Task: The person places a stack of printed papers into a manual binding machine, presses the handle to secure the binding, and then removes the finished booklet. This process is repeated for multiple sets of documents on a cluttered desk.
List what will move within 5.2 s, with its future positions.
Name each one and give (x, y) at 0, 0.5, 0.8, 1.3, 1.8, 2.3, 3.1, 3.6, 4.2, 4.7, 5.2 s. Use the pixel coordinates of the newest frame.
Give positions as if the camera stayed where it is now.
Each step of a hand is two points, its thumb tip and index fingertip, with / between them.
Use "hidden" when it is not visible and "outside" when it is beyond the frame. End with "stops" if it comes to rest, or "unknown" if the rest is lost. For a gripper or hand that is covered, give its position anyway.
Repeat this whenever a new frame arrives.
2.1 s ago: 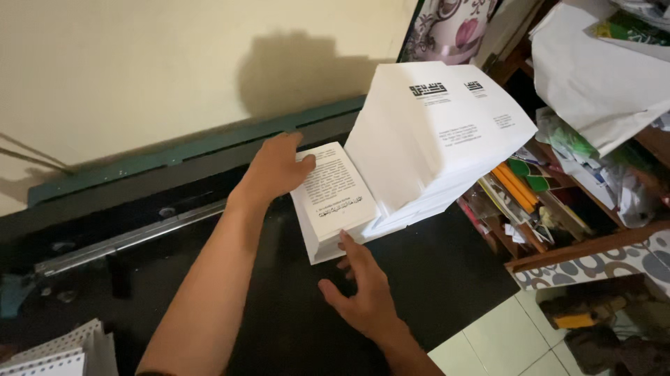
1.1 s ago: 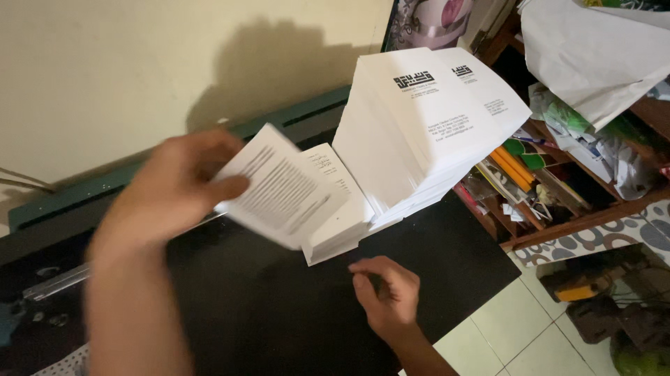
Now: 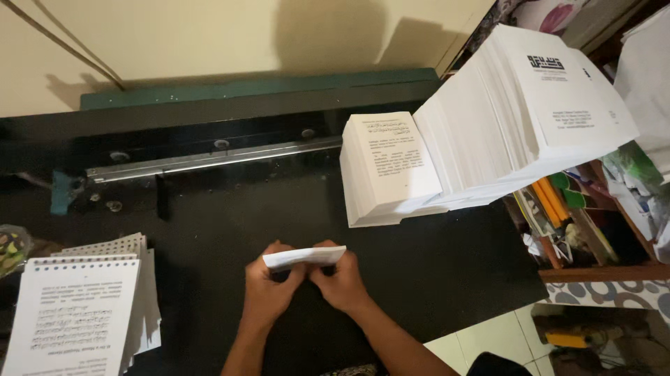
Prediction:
small stack of printed pages: (305, 257) (246, 252) (210, 212) (182, 196) (176, 195) (180, 195) (218, 217) (229, 268) (51, 321) (44, 354) (44, 354)
left hand: (305, 268)/(301, 264) (244, 259)/(242, 247) (244, 307)/(216, 293) (264, 332)/(249, 317) (267, 338)/(251, 321) (258, 336)/(250, 321) (209, 329)/(207, 336) (220, 302)/(224, 290) (123, 339)/(22, 336) (151, 295)/(91, 266) (381, 116)/(368, 105)
right hand: (310, 271)/(311, 263) (280, 278)/(284, 245) (236, 238)/(244, 216) (201, 217)/(213, 198) (197, 217)/(211, 195) (201, 217)/(211, 196) (247, 246)/(257, 216) (287, 292)/(286, 246) (273, 267)/(267, 258) (359, 258)/(359, 242) (381, 253)/(405, 210)

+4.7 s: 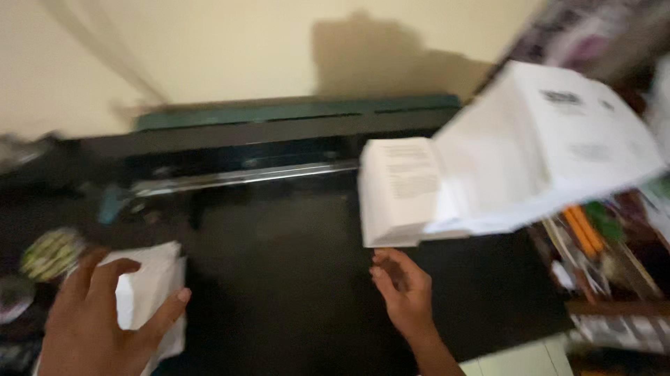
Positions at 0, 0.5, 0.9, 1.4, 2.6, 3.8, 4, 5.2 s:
small stack of printed pages: (406, 180) (406, 180) (413, 181) (420, 158) (369, 213) (289, 257) (268, 245) (220, 213)
left hand: (187, 301)/(139, 272) (400, 143)/(388, 131) (403, 146)/(400, 144) (411, 138)/(417, 130) (352, 199)/(360, 184) (288, 277)/(290, 260) (239, 268)/(215, 237) (136, 303)/(107, 265)
right hand: (376, 276)/(377, 261) (397, 273)/(422, 232) (402, 269)/(419, 227) (451, 271)/(447, 259) (444, 310)/(465, 276) (319, 301)/(333, 261) (293, 284)/(308, 245) (224, 237)/(241, 210)

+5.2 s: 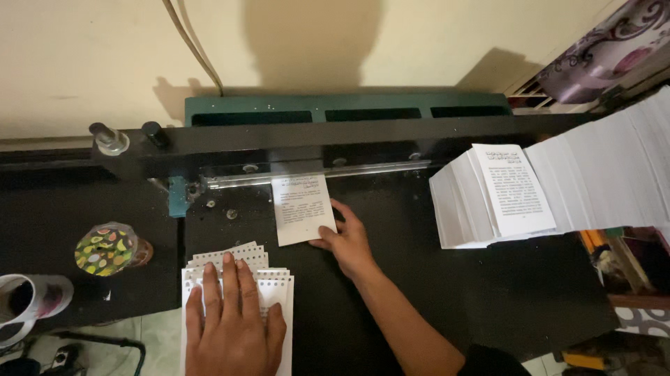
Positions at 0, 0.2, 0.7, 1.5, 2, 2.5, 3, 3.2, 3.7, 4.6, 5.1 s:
small stack of printed pages: (304, 208) (303, 208) (304, 209) (310, 213) (378, 286) (383, 340) (239, 330) (237, 341) stops
small stack of printed pages: (513, 190) (513, 190) (513, 190) (513, 190) (513, 190) (513, 190) (513, 190) (513, 190) (513, 190) (554, 184) (462, 254)
left hand: (276, 309)/(244, 269) (276, 310)/(243, 269) (276, 308)/(243, 268) (279, 314)/(252, 308) (383, 366)/(356, 316) (401, 341)/(416, 305) (305, 363)/(229, 346) (309, 351)/(233, 332) (530, 178)/(508, 141) (545, 154)/(541, 150) (458, 254)/(460, 242)
right hand: (321, 235)/(330, 207) (319, 236)/(330, 207) (321, 236)/(331, 206) (332, 249)/(339, 216) (440, 318)/(418, 270) (465, 357)/(434, 308) (417, 301)/(403, 295) (436, 297)/(426, 293) (518, 293)/(544, 251) (531, 279)/(552, 249) (497, 294)/(519, 245)

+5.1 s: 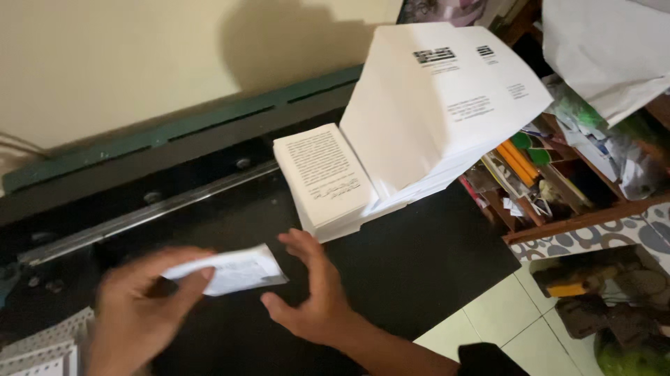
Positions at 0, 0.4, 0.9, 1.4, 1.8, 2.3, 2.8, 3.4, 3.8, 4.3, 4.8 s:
small stack of printed pages: (230, 269) (243, 289) (252, 290) (221, 283) (179, 271) (119, 262) (112, 258) (104, 263) (110, 264) (133, 293) outside
left hand: (210, 275)/(213, 261) (250, 299)/(244, 296) (261, 301)/(251, 298) (234, 309)/(234, 290) (149, 373)/(93, 347) outside outside outside outside outside outside
right hand: (271, 302)/(293, 240) (260, 300)/(257, 284) (264, 299)/(264, 295) (263, 310)/(268, 271) (216, 301)/(227, 262) (153, 284)/(164, 255) (141, 277)/(156, 247) (135, 280)/(151, 248) (142, 280)/(155, 247) (179, 315)/(194, 268) outside/(156, 355)

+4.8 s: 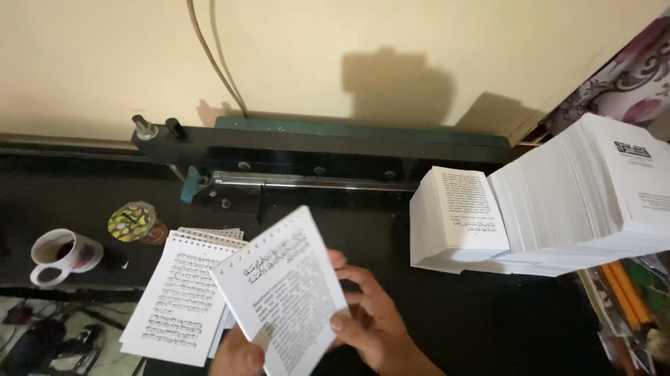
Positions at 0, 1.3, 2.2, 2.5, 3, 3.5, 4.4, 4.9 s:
small stack of printed pages: (283, 292) (199, 276) stops
small stack of printed pages: (470, 209) (470, 209) (479, 204) (504, 193) (411, 256) (373, 272) (360, 246) (313, 228)
left hand: (265, 356)/(278, 295) (464, 180)/(456, 156) (462, 173)/(461, 169) (485, 167)/(482, 167) (397, 256)/(403, 249) (371, 283)/(366, 269) (362, 274)/(360, 262) (275, 304)/(259, 271)
right hand: (335, 323)/(333, 281) (447, 290)/(475, 255) (445, 289)/(472, 251) (474, 290)/(494, 267) (416, 295)/(448, 256) (383, 290)/(383, 278) (389, 290)/(403, 257) (332, 258)/(342, 236)

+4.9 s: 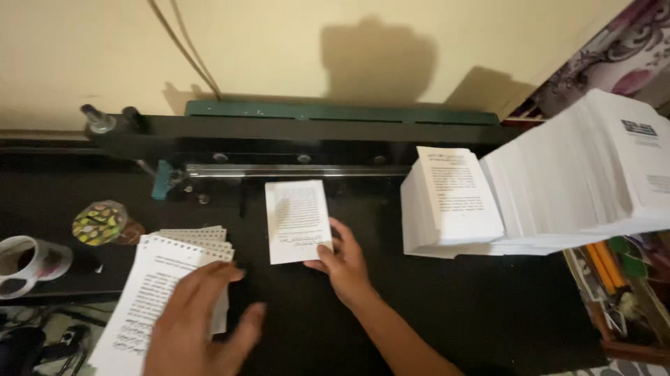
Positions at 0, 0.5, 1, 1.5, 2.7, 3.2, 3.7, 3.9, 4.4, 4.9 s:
small stack of printed pages: (298, 220) (266, 199) (263, 197) (265, 198) (292, 281) hidden hidden hidden hidden hidden
left hand: (260, 312)/(240, 277) (202, 305)/(200, 282) (216, 308)/(207, 285) (217, 305)/(205, 283) (279, 322)/(274, 310) unknown
right hand: (320, 253)/(330, 227) (282, 222)/(295, 203) (277, 218)/(290, 200) (279, 220)/(292, 200) (353, 317)/(352, 266) (388, 281)/(381, 276) (449, 284)/(464, 251) (445, 279)/(459, 242) (446, 276)/(460, 240) (445, 281)/(465, 241)

